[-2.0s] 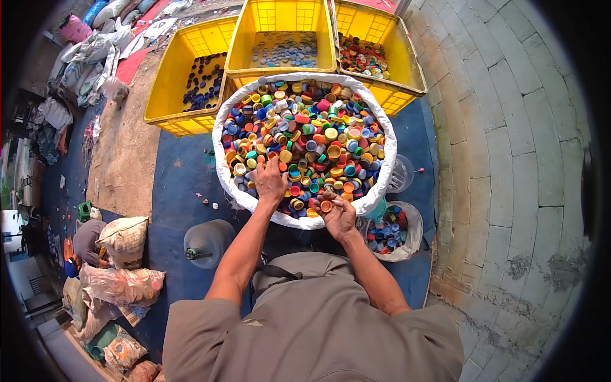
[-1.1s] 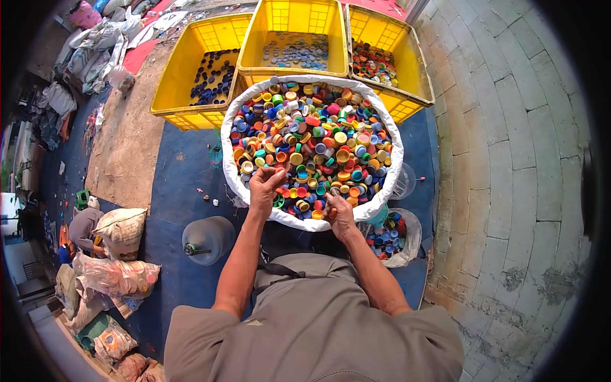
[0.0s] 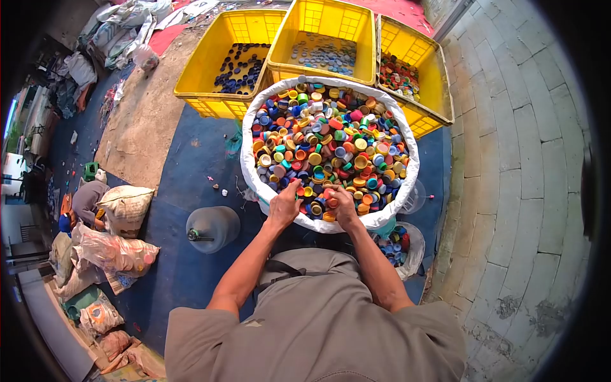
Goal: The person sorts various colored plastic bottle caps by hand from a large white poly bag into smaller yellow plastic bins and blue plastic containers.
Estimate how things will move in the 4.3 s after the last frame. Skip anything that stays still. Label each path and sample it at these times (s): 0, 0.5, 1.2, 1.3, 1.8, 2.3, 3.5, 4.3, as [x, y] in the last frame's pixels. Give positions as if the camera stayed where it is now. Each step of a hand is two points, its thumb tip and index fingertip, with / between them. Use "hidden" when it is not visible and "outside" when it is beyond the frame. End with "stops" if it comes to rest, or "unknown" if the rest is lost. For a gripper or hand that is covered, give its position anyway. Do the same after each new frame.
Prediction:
bunch of orange-red bottle caps: [331, 201] [342, 209] [351, 200] [356, 200] [374, 199] hidden hidden hidden
bunch of orange-red bottle caps: hidden hidden [315, 194] [322, 195] [349, 182] hidden hidden hidden
left hand: [302, 200]/[299, 180] [300, 197]/[305, 175] [317, 181]/[323, 185] [321, 179]/[331, 184] [347, 159]/[357, 171] [356, 92]/[367, 104] [270, 186]/[274, 189] [271, 191]/[271, 192]
right hand: [331, 194]/[326, 189] [349, 208]/[338, 196] [359, 194]/[351, 185] [362, 199]/[355, 187] [378, 198]/[372, 188] [432, 155]/[424, 140] [327, 194]/[332, 184] [317, 180]/[322, 165]

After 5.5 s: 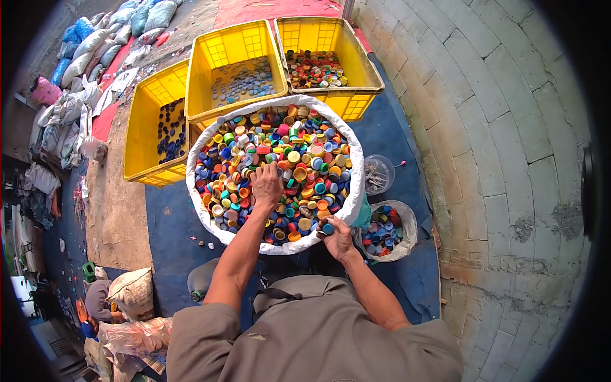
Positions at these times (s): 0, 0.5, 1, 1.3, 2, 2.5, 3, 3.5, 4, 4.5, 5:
bunch of light blue bottle caps: [327, 228] [322, 194] [318, 164] [316, 158] [363, 206] [362, 217] [314, 211] [277, 158] hidden hidden hidden
bunch of grey-blue bottle caps: hidden [275, 209] [270, 242] [271, 240] hidden hidden [279, 207] [250, 160] hidden hidden hidden
left hand: [280, 179]/[275, 162] [271, 206]/[274, 202] [266, 230]/[270, 233] [268, 226]/[272, 231] [332, 198]/[332, 181] [341, 189]/[337, 175] [269, 195]/[286, 192] [231, 147]/[250, 147] [198, 171]/[208, 174] [227, 236]/[232, 238] [228, 244]/[233, 246]
right hand: [331, 220]/[325, 219] [322, 175]/[330, 161] [314, 168]/[321, 152] [311, 163]/[321, 148] [373, 205]/[364, 195] [368, 218]/[361, 206] [315, 215]/[311, 200] [291, 157]/[282, 152] [292, 172]/[286, 167] [253, 215]/[248, 203] [245, 207]/[237, 193]

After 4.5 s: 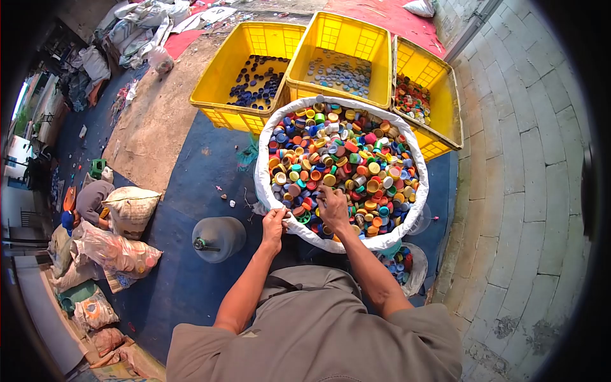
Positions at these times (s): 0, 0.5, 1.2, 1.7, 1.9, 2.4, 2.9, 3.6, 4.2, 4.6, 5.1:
bunch of red bottle caps: hidden hidden [344, 209] [359, 233] [360, 232] hidden hidden [396, 235] [393, 244] [391, 224] [377, 229]
bunch of red bottle caps: hidden hidden hidden hidden hidden [316, 212] [315, 225] hidden hidden [358, 191] [350, 215]
left hand: [284, 208]/[288, 212] [279, 216]/[282, 219] [309, 211]/[299, 200] [314, 202]/[304, 192] [313, 200]/[305, 191] [311, 204]/[317, 203] [321, 209]/[319, 213] [373, 185]/[368, 178] [376, 177]/[371, 170] [361, 186]/[366, 178] [350, 209]/[355, 204]
right hand: [320, 201]/[322, 188] [313, 189]/[313, 174] [349, 206]/[350, 198] [367, 220]/[358, 218] [366, 220]/[360, 219] [384, 186]/[391, 180] [380, 183]/[386, 175] [401, 233]/[399, 224] [396, 244]/[395, 233] [396, 234]/[394, 213] [384, 235]/[378, 219]

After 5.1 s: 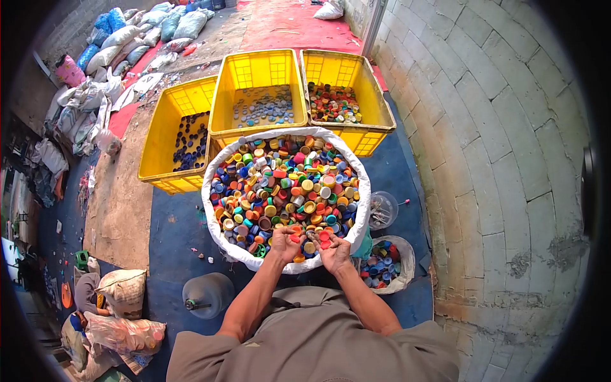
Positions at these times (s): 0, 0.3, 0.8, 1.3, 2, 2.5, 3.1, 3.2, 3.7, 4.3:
bunch of red bottle caps: [325, 239] [347, 131] hidden hidden hidden hidden hidden hidden hidden hidden
bunch of red bottle caps: [295, 235] [328, 125] hidden hidden hidden hidden hidden hidden hidden hidden
bunch of yellow-gold bottle caps: hidden hidden hidden hidden hidden [308, 211] [322, 222] [326, 232] [329, 245] hidden
bunch of gold bottle caps: hidden hidden hidden hidden hidden hidden hidden hidden [271, 210] [266, 225]
left hand: [292, 230]/[297, 224] [312, 124]/[326, 123] [269, 189]/[277, 191] [284, 244]/[290, 248] [266, 250]/[269, 252] [270, 249]/[272, 251] [275, 225]/[267, 222] [275, 222]/[264, 215] [278, 211]/[263, 206] [262, 218]/[267, 214]
right hand: [332, 241]/[324, 229] [373, 155]/[360, 142] [348, 214]/[349, 203] [327, 210]/[334, 205] [315, 200]/[327, 189] [309, 217]/[310, 195] [328, 225]/[321, 211] [333, 231]/[325, 219] [338, 241]/[331, 233] [320, 206]/[322, 204]

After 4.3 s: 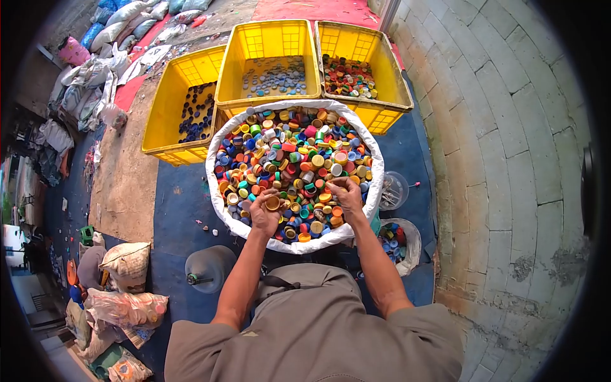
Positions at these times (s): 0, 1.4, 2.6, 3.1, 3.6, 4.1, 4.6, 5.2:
bunch of yellow-gold bottle caps: hidden [322, 215] [347, 161] hidden hidden hidden hidden hidden
bunch of gold bottle caps: [272, 202] hidden [319, 151] hidden hidden hidden hidden hidden
left hand: [268, 194]/[273, 190] [281, 187]/[267, 183] [310, 140]/[323, 141] [281, 134]/[291, 135] [278, 212]/[283, 217] [268, 225]/[271, 227] [272, 222]/[273, 224] [308, 155]/[303, 143]
right hand: [330, 185]/[333, 182] [326, 207]/[318, 202] [362, 167]/[353, 154] [368, 161]/[368, 149] [310, 197]/[313, 190] [295, 162]/[295, 138] [293, 166]/[301, 145] [348, 212]/[342, 208]

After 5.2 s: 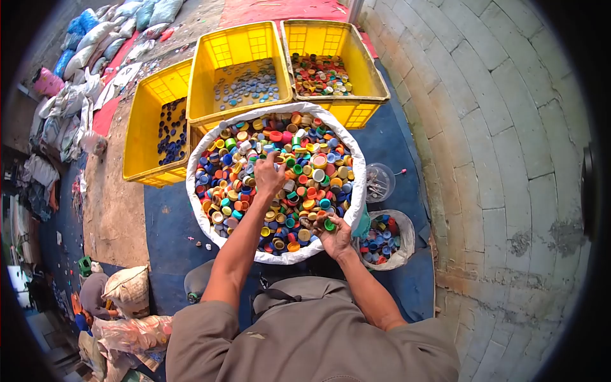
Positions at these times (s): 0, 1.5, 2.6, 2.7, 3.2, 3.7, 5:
bunch of green bottle caps: [329, 224] hidden [314, 218] [311, 223] [309, 219] [320, 223] hidden
bunch of green bottle caps: hidden [263, 238] hidden hidden [269, 208] [294, 214] hidden
left hand: [285, 165]/[279, 153] [259, 225]/[262, 227] [266, 210]/[260, 198] [264, 211]/[260, 201] [268, 207]/[269, 201] [289, 207]/[298, 205] [252, 236]/[256, 238]
right hand: [333, 218]/[326, 215] [299, 176]/[304, 160] [316, 216]/[315, 204] [314, 222]/[313, 209] [313, 217]/[311, 206] [331, 219]/[321, 211] [288, 227]/[284, 212]

